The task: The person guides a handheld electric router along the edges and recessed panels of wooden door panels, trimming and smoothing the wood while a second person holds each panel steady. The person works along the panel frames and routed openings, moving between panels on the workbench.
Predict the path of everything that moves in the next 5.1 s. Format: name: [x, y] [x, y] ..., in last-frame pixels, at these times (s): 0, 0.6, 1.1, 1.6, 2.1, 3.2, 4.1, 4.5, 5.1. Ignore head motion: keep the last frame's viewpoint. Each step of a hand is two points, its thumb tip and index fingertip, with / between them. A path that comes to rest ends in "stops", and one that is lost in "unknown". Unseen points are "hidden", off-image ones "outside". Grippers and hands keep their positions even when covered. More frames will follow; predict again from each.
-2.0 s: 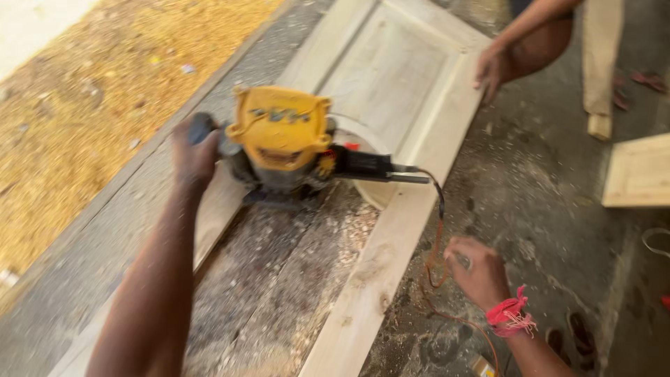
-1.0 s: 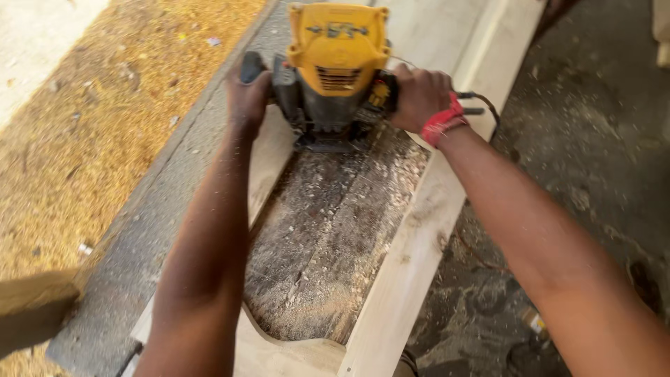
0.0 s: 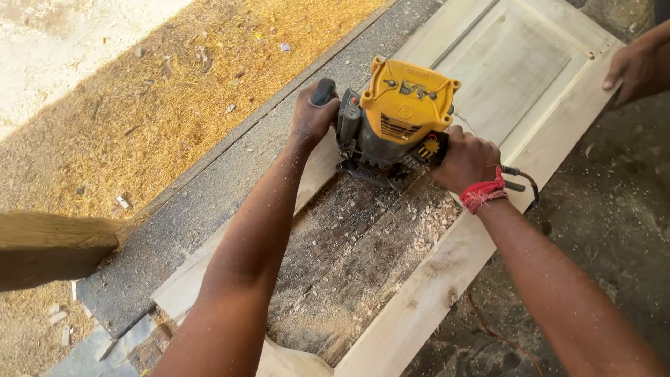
yellow and black electric router: [396, 121] [400, 120] [399, 114] [399, 104] [401, 100] [397, 95] [401, 97] [407, 102] [421, 108]
left hand: [337, 101]/[333, 101] [341, 100]/[336, 103] [343, 93]/[337, 97] [345, 81]/[339, 85] [341, 76]/[338, 79] [341, 72]/[337, 77] [344, 78]/[338, 84] [349, 81]/[343, 86] [361, 88]/[354, 92]
right hand: [431, 152]/[451, 142] [440, 154]/[460, 140] [439, 150]/[460, 141] [435, 145]/[458, 139] [435, 141]/[456, 132] [432, 132]/[456, 128] [441, 135]/[460, 130] [445, 136]/[465, 131] [455, 145]/[478, 141]

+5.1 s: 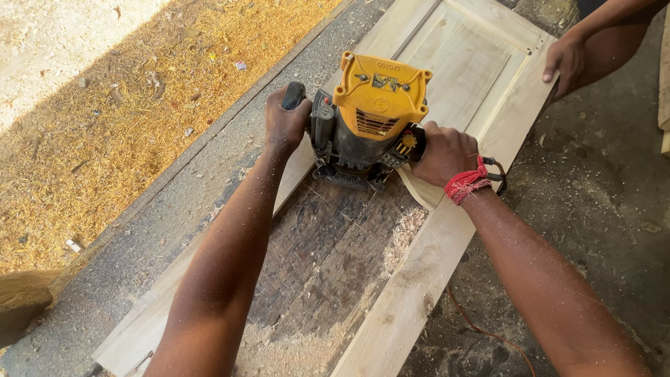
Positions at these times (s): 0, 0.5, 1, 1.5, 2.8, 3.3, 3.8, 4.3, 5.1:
yellow and black electric router: [370, 117] [387, 121] [396, 121] [408, 125] [432, 159] [452, 178] [458, 183] [460, 186] [460, 190]
left hand: [307, 103]/[300, 107] [326, 101]/[320, 105] [334, 103]/[328, 108] [346, 106]/[341, 110] [371, 140]/[364, 141] [390, 159]/[381, 159] [395, 159]/[388, 159] [399, 160]/[393, 160] [398, 164]/[395, 164]
right hand: [408, 151]/[429, 145] [429, 154]/[447, 148] [437, 157]/[454, 150] [447, 161]/[465, 155] [473, 188]/[490, 182] [480, 213]/[507, 206] [490, 223]/[511, 208] [494, 223]/[513, 217] [489, 226]/[509, 217]

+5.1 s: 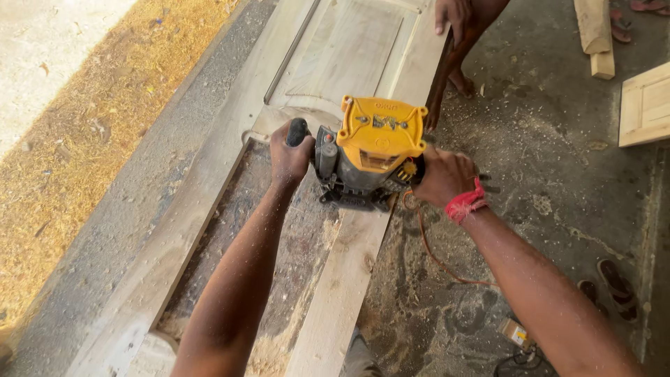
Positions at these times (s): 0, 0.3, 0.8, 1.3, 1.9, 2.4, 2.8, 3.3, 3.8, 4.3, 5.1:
yellow and black electric router: [372, 149] [368, 148] [364, 166] [352, 199] [345, 219] [339, 241] [336, 259] [326, 284] [319, 309] [307, 335] [294, 375]
left hand: [308, 139]/[305, 140] [308, 135]/[305, 136] [300, 156]/[297, 156] [284, 192]/[282, 189] [276, 212]/[274, 210] [270, 234]/[267, 230] [263, 253]/[261, 248] [251, 280]/[250, 275] [242, 303]/[240, 298] [232, 326]/[230, 317] [217, 364]/[214, 356]
right hand: [410, 176]/[424, 162] [408, 170]/[426, 167] [403, 189]/[421, 182] [396, 223]/[412, 210] [388, 243]/[409, 236] [386, 266]/[404, 255] [384, 282]/[402, 273] [378, 309]/[394, 296] [373, 335]/[387, 321] [359, 352]/[377, 352] outside

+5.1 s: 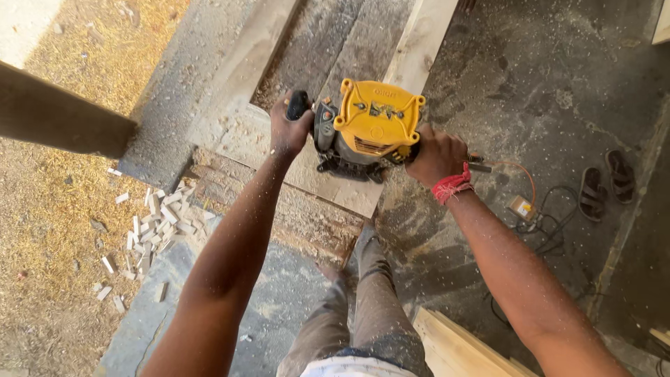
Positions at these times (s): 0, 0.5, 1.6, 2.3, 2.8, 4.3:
yellow and black electric router: [368, 127] [372, 126] [334, 119] [306, 123] [290, 113] [243, 75]
left hand: [309, 114]/[307, 109] [309, 112]/[305, 103] [268, 123]/[262, 121] [240, 127]/[236, 122] [224, 120]/[219, 115] [183, 79]/[181, 74]
right hand: [406, 147]/[422, 140] [407, 145]/[416, 126] [368, 133]/[381, 111] [350, 135]/[356, 110] [331, 128]/[341, 103] [295, 94]/[306, 77]

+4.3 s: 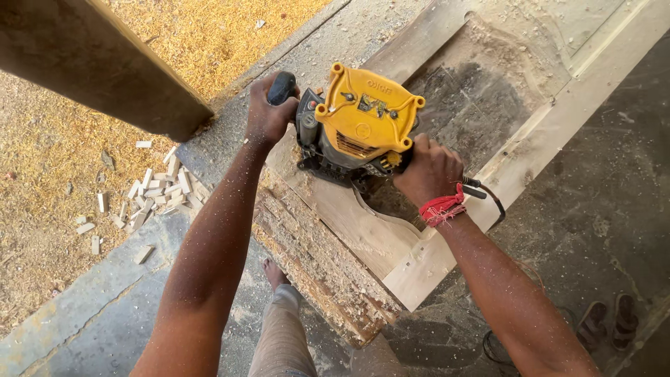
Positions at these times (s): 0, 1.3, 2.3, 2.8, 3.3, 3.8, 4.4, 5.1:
yellow and black electric router: [356, 124] [387, 108] [445, 50] [476, 21] [497, 1] outside [493, 19] [526, 337]
left hand: [295, 103]/[295, 96] [344, 61]/[344, 58] [400, 4]/[401, 3] outside outside outside outside [485, 263]/[494, 228]
right hand: [397, 162]/[418, 151] [413, 155]/[434, 150] [463, 109]/[486, 98] [488, 79]/[509, 74] [503, 61]/[527, 58] [520, 43]/[546, 36] [512, 80]/[539, 53] [529, 333]/[568, 314]

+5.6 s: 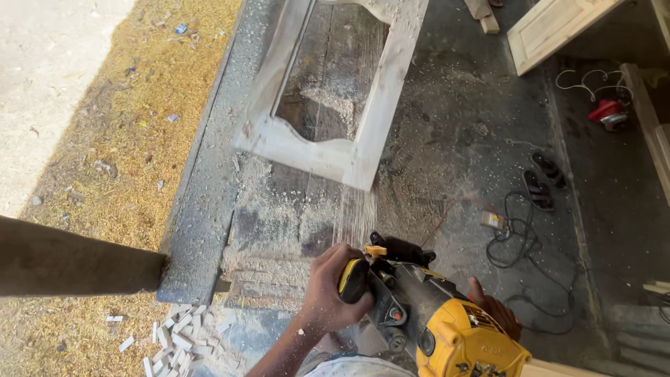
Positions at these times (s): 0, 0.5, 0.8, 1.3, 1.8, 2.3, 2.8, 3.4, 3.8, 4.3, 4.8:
yellow and black electric router: [438, 319] [456, 360] outside outside [405, 369] [362, 354] [376, 361] [361, 341] [352, 337] [345, 344] [344, 349]
left hand: [364, 290]/[359, 262] [384, 332]/[378, 300] [415, 372]/[407, 335] outside/[410, 373] [335, 350]/[328, 323] [302, 316]/[294, 290] [315, 321]/[317, 300] [304, 306]/[297, 287] [294, 305]/[287, 287] [284, 316]/[280, 299] [276, 320]/[279, 300]
right hand: [469, 301]/[476, 278] [476, 338]/[488, 311] [490, 349]/[503, 320] outside/[522, 351] outside/[471, 340] outside/[418, 372] outside/[421, 368] [369, 371]/[388, 351] [365, 370]/[380, 352] outside/[376, 361] outside/[380, 369]

